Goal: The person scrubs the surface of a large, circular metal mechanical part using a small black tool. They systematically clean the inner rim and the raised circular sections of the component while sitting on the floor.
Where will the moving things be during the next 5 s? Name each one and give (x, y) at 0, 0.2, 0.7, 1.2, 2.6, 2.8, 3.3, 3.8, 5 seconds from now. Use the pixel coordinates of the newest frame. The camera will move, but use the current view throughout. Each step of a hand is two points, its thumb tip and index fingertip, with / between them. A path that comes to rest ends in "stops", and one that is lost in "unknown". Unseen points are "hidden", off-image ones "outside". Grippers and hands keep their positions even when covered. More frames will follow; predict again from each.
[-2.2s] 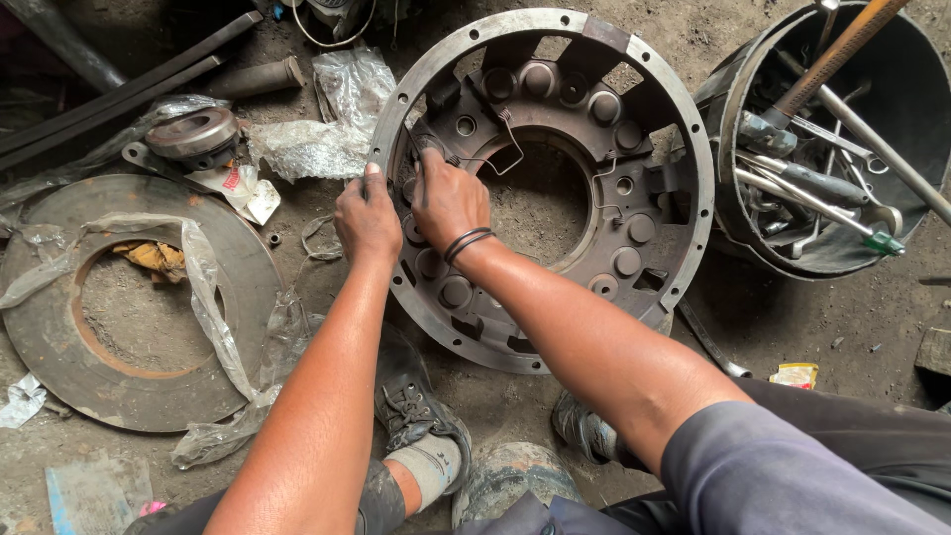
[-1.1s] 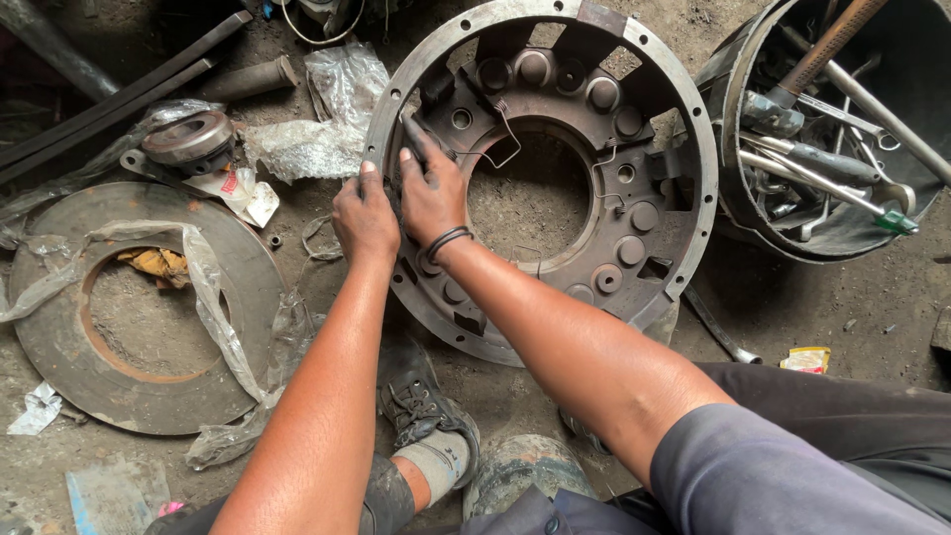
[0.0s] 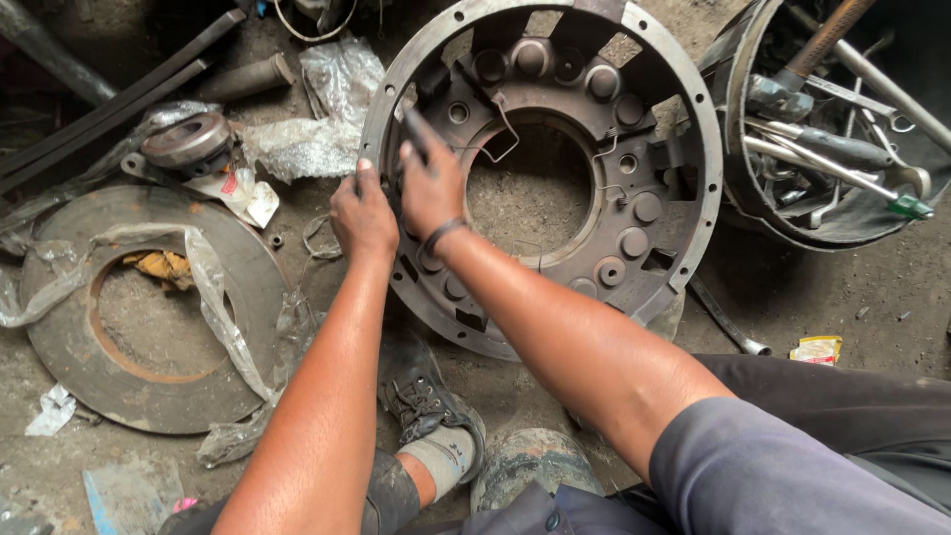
small black flat metal tool: (416, 129) (419, 118) (415, 125) (437, 98) (444, 92) (432, 104) (449, 87) (442, 75) (424, 84)
right hand: (404, 142)/(408, 100) (411, 137)/(416, 98) (405, 137)/(410, 96) (435, 105)/(437, 76) (437, 100)/(445, 66) (426, 123)/(431, 85) (458, 101)/(452, 104) (438, 82)/(434, 91) (419, 77)/(419, 86)

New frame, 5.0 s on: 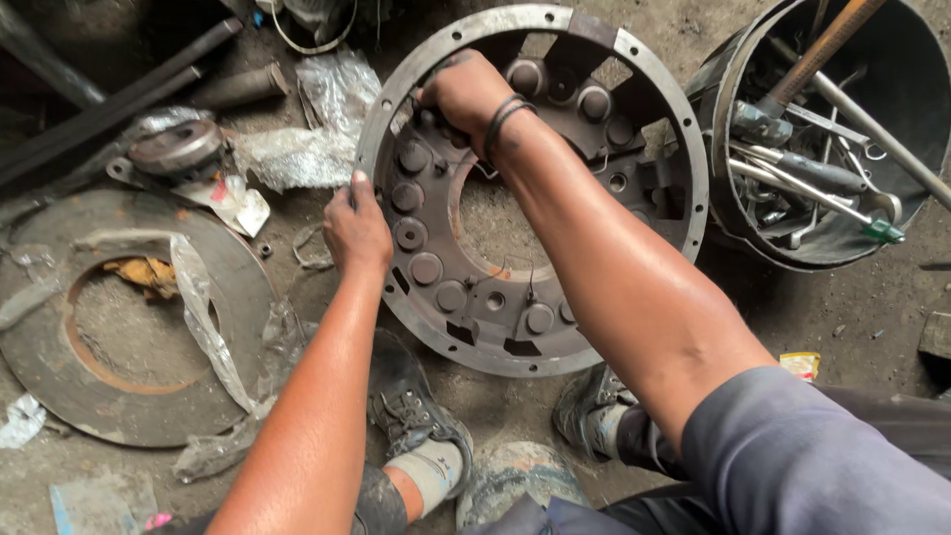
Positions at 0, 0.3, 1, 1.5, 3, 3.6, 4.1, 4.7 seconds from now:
small black flat metal tool: (422, 98) (421, 103) (423, 111) (422, 115) (441, 92) (470, 82) (450, 94) (435, 108)
right hand: (418, 91)/(418, 100) (417, 94)/(418, 104) (417, 103)/(421, 110) (425, 108)/(425, 116) (438, 91)/(438, 98) (460, 85)/(462, 75) (472, 105)/(464, 88) (432, 126)/(443, 128)

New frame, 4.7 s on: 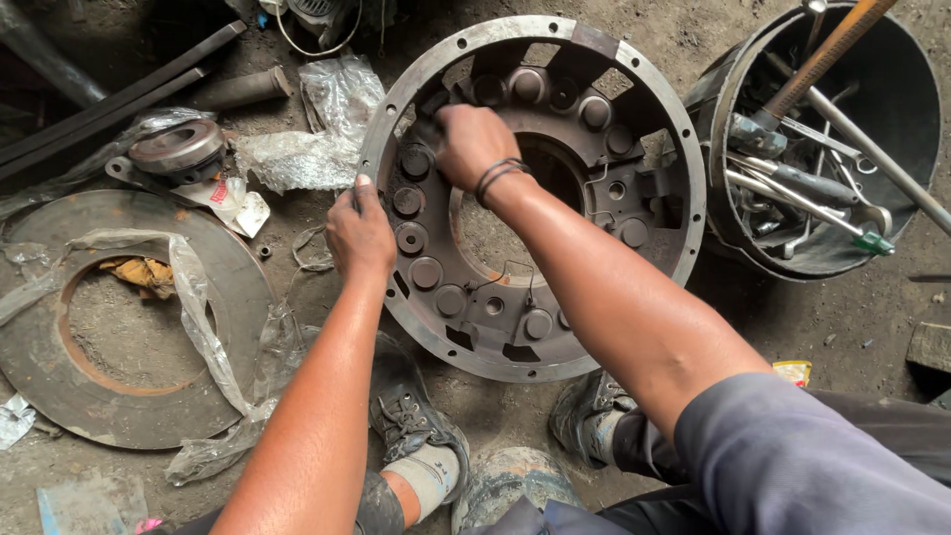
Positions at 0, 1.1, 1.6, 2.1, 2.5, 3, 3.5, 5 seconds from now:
small black flat metal tool: (438, 114) (427, 109) (429, 113) (434, 114) (432, 108) (447, 103) (447, 90) (454, 87)
right hand: (435, 132)/(446, 134) (431, 116)/(428, 116) (429, 114)/(427, 118) (440, 121)/(435, 123) (436, 112)/(429, 115) (448, 109)/(443, 114) (448, 93)/(444, 96) (455, 88)/(441, 71)

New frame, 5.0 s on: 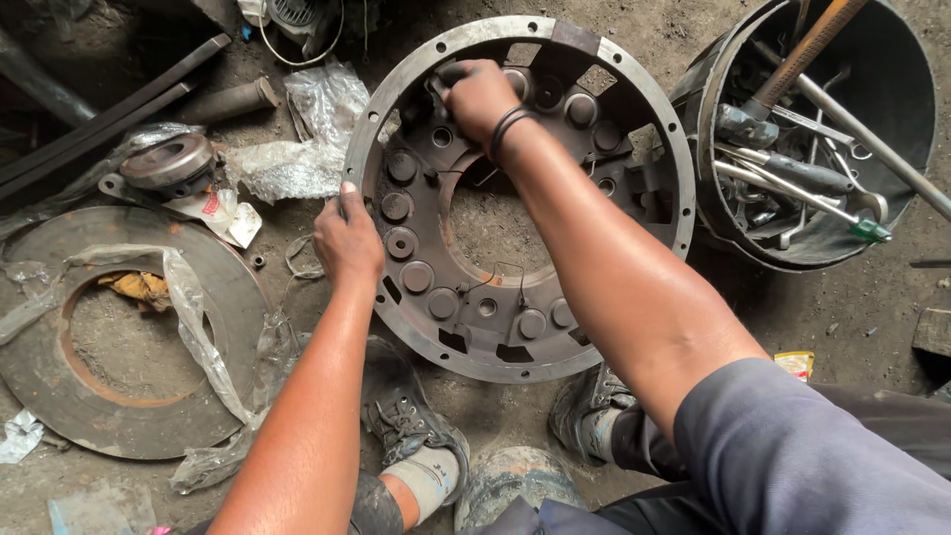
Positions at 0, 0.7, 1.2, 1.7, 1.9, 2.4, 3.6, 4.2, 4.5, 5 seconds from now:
small black flat metal tool: (440, 89) (437, 88) (463, 75) (473, 93) (493, 72) (513, 106) (467, 103) (511, 77) (536, 29) (500, 45)
right hand: (440, 90)/(426, 73) (447, 101)/(439, 82) (472, 76)/(489, 61) (477, 106)/(486, 99) (503, 87)/(510, 85) (509, 75)/(501, 83) (442, 113)/(451, 111) (505, 89)/(506, 87) (523, 35)/(528, 36) (480, 39)/(500, 28)

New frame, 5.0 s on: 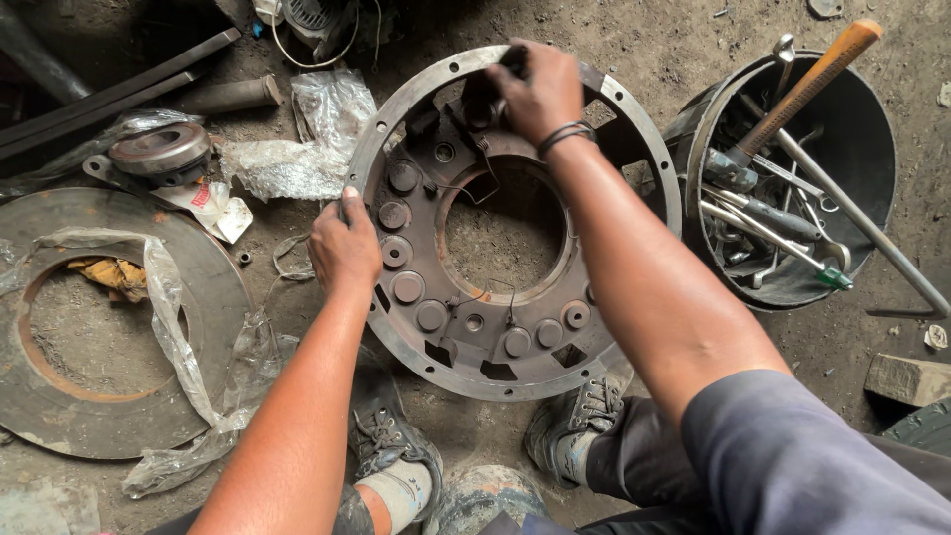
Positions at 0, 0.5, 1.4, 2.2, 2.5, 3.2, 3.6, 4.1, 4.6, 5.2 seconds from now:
small black flat metal tool: (508, 67) (507, 61) (489, 79) (422, 95) (420, 203) (466, 267) (454, 276) (471, 259) (471, 266) (474, 301)
left hand: (350, 189)/(345, 207) (346, 190)/(342, 210) (348, 190)/(335, 209) (348, 189)/(345, 210) (353, 190)/(345, 205) (370, 222)/(350, 225) (437, 253)/(434, 240) (445, 268)/(441, 254) (467, 276)/(462, 266) (392, 204)/(369, 208)
right hand: (490, 59)/(509, 51) (485, 59)/(503, 65) (473, 72)/(490, 86) (419, 93)/(431, 92) (407, 217)/(411, 201) (461, 266)/(469, 274) (453, 271)/(453, 282) (477, 269)/(488, 275) (488, 292)/(479, 279) (503, 319)/(475, 291)

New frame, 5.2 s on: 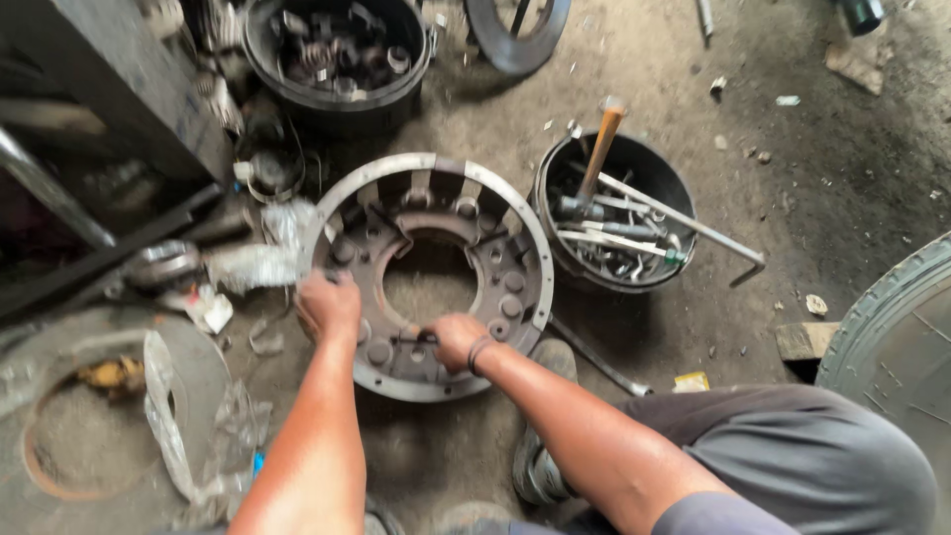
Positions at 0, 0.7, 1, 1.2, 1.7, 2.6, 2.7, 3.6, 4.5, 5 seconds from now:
small black flat metal tool: (419, 337) (392, 356) (392, 363) (379, 357) (384, 369) (384, 374) (392, 373) (379, 375) (380, 366) (375, 373)
left hand: (345, 272)/(330, 280) (297, 278)/(310, 281) (292, 281)/(306, 281) (287, 281)/(306, 279) (288, 283)/(306, 282) (297, 290)/(319, 297) (300, 294)/(318, 300) (309, 295)/(327, 305) stops
right hand: (443, 346)/(419, 332) (421, 363)/(394, 357) (413, 365)/(397, 368) (395, 366)/(378, 362) (391, 377)/(385, 374) (397, 379)/(385, 378) (401, 379)/(391, 383) (384, 380)/(373, 377) (390, 372)/(375, 374) (376, 377)/(367, 373)

